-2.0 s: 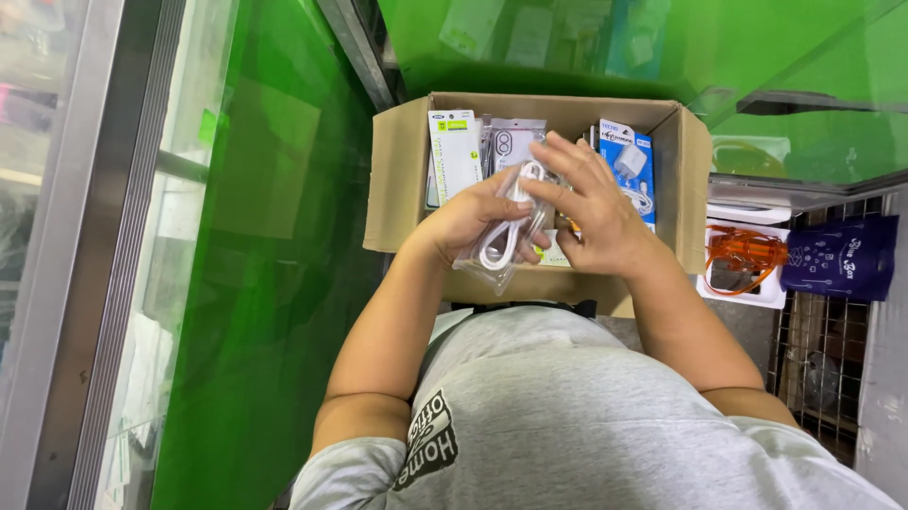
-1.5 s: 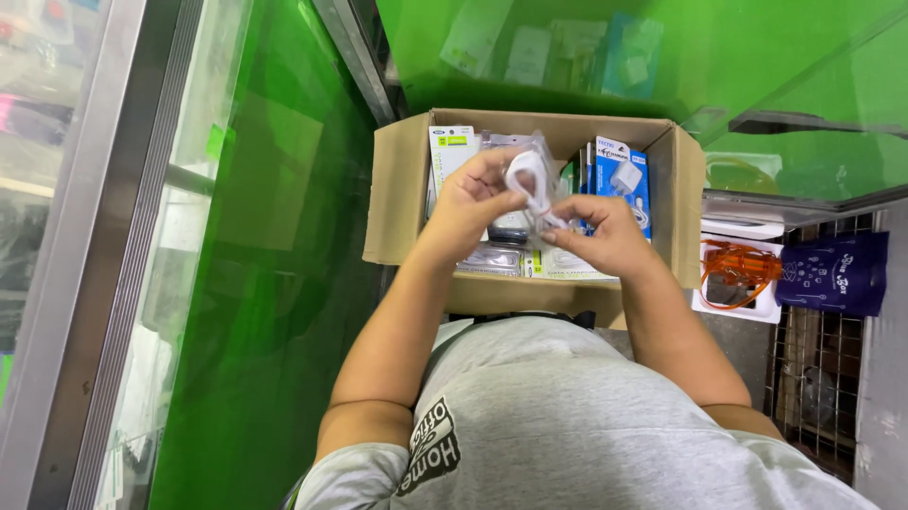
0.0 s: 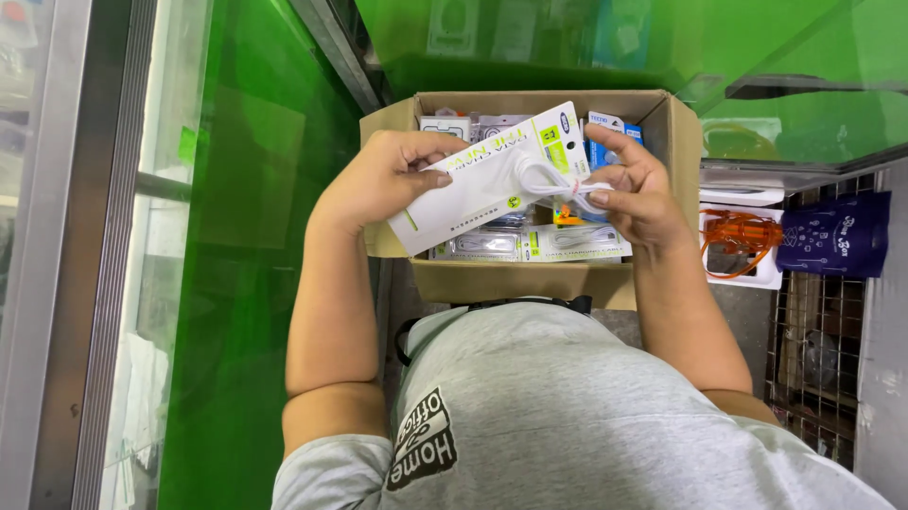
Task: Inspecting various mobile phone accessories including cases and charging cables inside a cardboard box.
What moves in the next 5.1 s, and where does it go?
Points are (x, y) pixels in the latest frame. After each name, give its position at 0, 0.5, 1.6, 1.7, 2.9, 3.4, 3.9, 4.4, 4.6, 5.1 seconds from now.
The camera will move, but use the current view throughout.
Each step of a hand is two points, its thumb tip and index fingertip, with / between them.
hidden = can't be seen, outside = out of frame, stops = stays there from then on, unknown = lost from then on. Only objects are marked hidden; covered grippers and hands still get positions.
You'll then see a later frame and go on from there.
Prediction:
white cable in clear blister: (562, 186) (567, 164) (566, 175) (565, 176) (515, 137) (537, 201) (494, 239) (489, 236) (478, 237) (490, 234)
white and green backing card: (485, 180) (506, 115) (439, 92) (439, 92) (509, 140) (529, 197) (487, 239) (486, 237) (473, 238) (486, 235)
left hand: (450, 183)/(470, 151) (435, 120)/(419, 91) (404, 88)/(452, 37) (404, 86)/(454, 39) (551, 173)/(551, 130) (508, 236)/(520, 201) (440, 234)/(427, 210) (461, 252)/(451, 230) (471, 249)/(459, 245) (469, 246)/(458, 251)
right hand: (599, 199)/(590, 136) (597, 182)/(588, 159) (597, 188)/(588, 169) (594, 189)/(585, 171) (562, 178)/(567, 160) (579, 175)/(578, 154) (535, 241)/(531, 229) (529, 235)/(526, 224) (515, 234)/(513, 225) (524, 232)/(525, 225)

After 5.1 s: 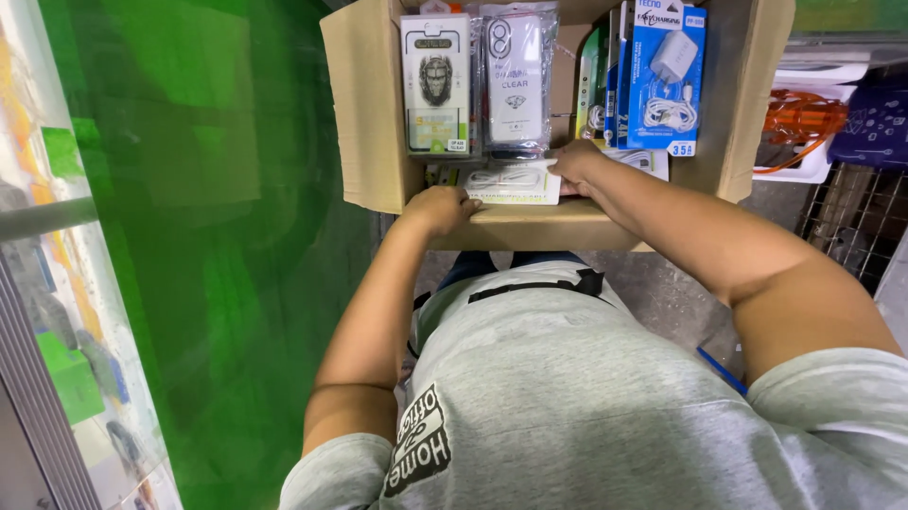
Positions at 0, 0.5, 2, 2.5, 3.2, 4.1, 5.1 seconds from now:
white cable in clear blister: (504, 180) (497, 177) (549, 242) stops
white and green backing card: (499, 183) (494, 182) (545, 247) stops
white cable in clear blister: hidden hidden hidden hidden outside (608, 14) (900, 72)

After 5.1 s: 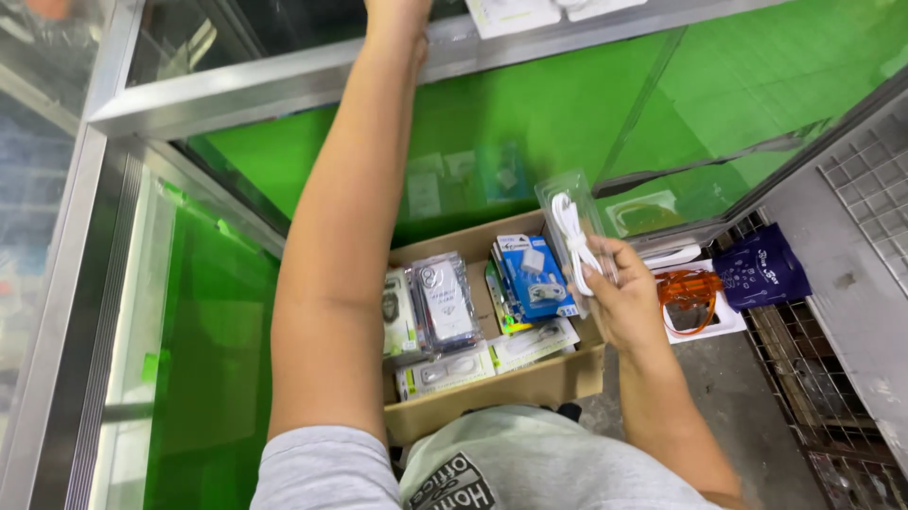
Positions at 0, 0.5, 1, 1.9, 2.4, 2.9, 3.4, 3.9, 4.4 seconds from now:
white cable in clear blister: (573, 241) (577, 253) (530, 241) (477, 265) (450, 297) (480, 326) (508, 287) (483, 293) (479, 339)
white and green backing card: hidden hidden (351, 150) (367, 285) (449, 288) (473, 327) (449, 382) (370, 290) (345, 292)
right hand: (585, 270)/(590, 242) (588, 279)/(603, 235) (557, 269)/(545, 245) (506, 286)/(488, 265) (480, 343)/(468, 293) (502, 326)/(477, 306) (526, 300)/(522, 292) (499, 311)/(498, 305) (497, 353)/(479, 309)

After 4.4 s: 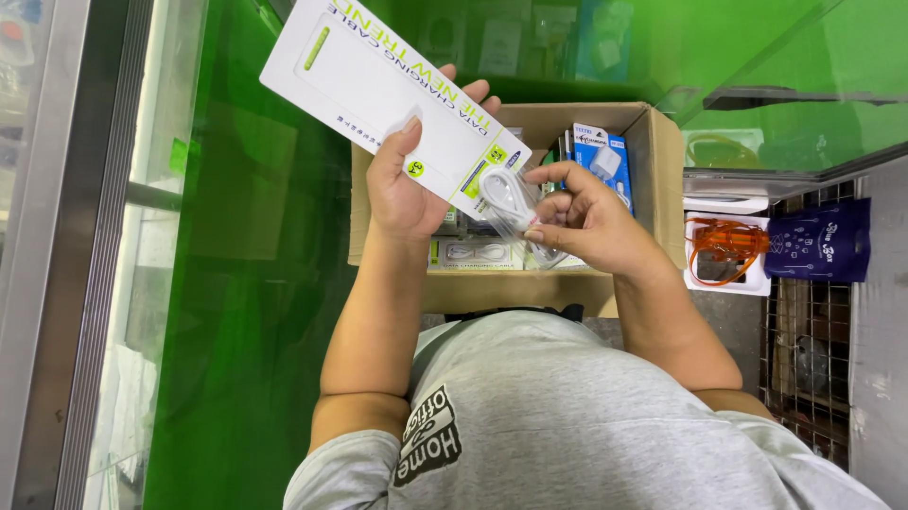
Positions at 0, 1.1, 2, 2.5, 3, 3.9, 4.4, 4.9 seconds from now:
white cable in clear blister: (519, 215) (515, 190) (513, 147) (555, 211) (561, 232) (575, 235) (573, 240) (581, 226)
white and green backing card: (396, 103) (456, 121) (507, 145) (549, 212) (556, 234) (572, 237) (571, 241) (571, 230)
left hand: (411, 125)/(447, 71) (496, 154)/(508, 107) (538, 193)/(541, 153) (496, 232)/(504, 213) (497, 239)/(504, 230) (524, 245)/(530, 229) (537, 251)/(549, 229) outside
right hand: (534, 235)/(529, 182) (538, 204)/(559, 134) (553, 188)/(582, 129) (602, 205)/(605, 193) (623, 230)/(629, 216) (599, 238)/(602, 232) (578, 248)/(585, 243) unknown

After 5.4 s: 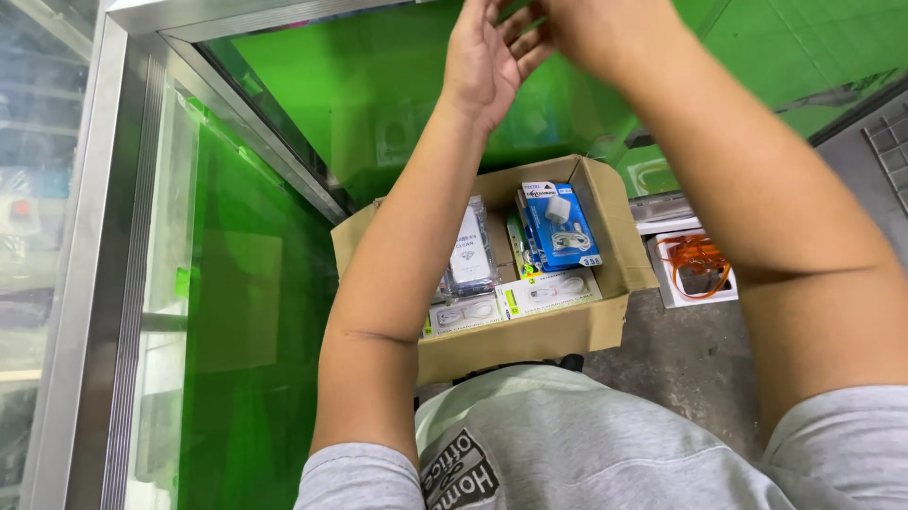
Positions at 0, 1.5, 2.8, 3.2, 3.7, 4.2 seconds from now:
white cable in clear blister: hidden (488, 242) (498, 251) (504, 254) (489, 266) (497, 295)
white and green backing card: hidden (426, 256) (421, 291) stops
left hand: outside (451, 270)/(432, 249) (493, 265)/(474, 224) (480, 256)/(475, 222) (497, 276)/(476, 229) (438, 245)/(489, 244)
right hand: (548, 34)/(532, 14) (516, 290)/(509, 291) (502, 276)/(510, 254) (512, 266)/(519, 249) (532, 273)/(506, 247) (519, 298)/(513, 285)

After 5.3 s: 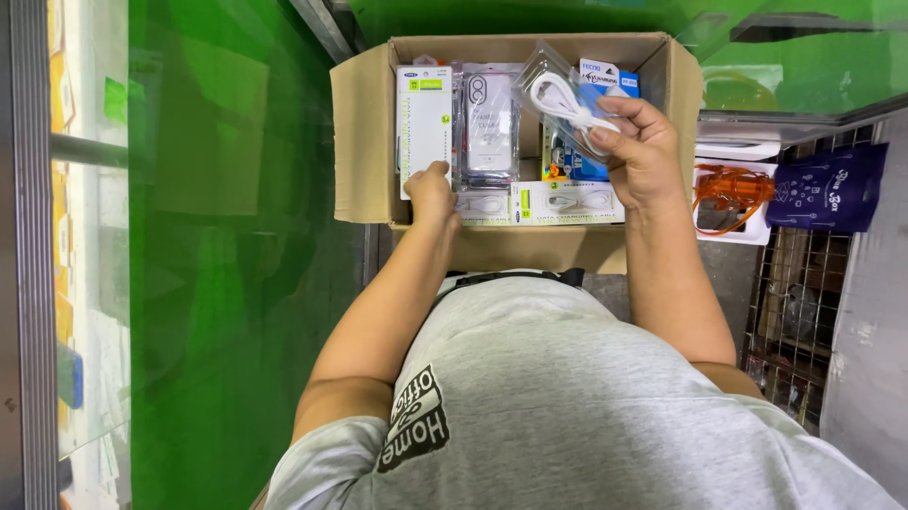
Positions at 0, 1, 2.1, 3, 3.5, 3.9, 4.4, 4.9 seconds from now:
white cable in clear blister: (573, 111) (581, 125) (560, 156) (536, 105) (511, 104) (547, 103) (532, 191) (576, 187)
white and green backing card: (424, 130) (436, 94) (430, 126) (493, 104) (508, 90) (542, 99) (523, 187) (566, 181)
left hand: (449, 160)/(441, 166) (350, 113)/(362, 102) (324, 107)/(335, 81) (415, 115)/(418, 83) (473, 127)/(449, 101) (522, 165)/(499, 128) (486, 190)/(489, 177) (517, 189)/(519, 186)
right hand: (596, 132)/(602, 105) (617, 137)/(621, 103) (589, 158)/(587, 125) (557, 104)/(596, 63) (567, 87)/(577, 64) (559, 96)/(562, 69) (561, 203)/(551, 173) (597, 175)/(598, 159)

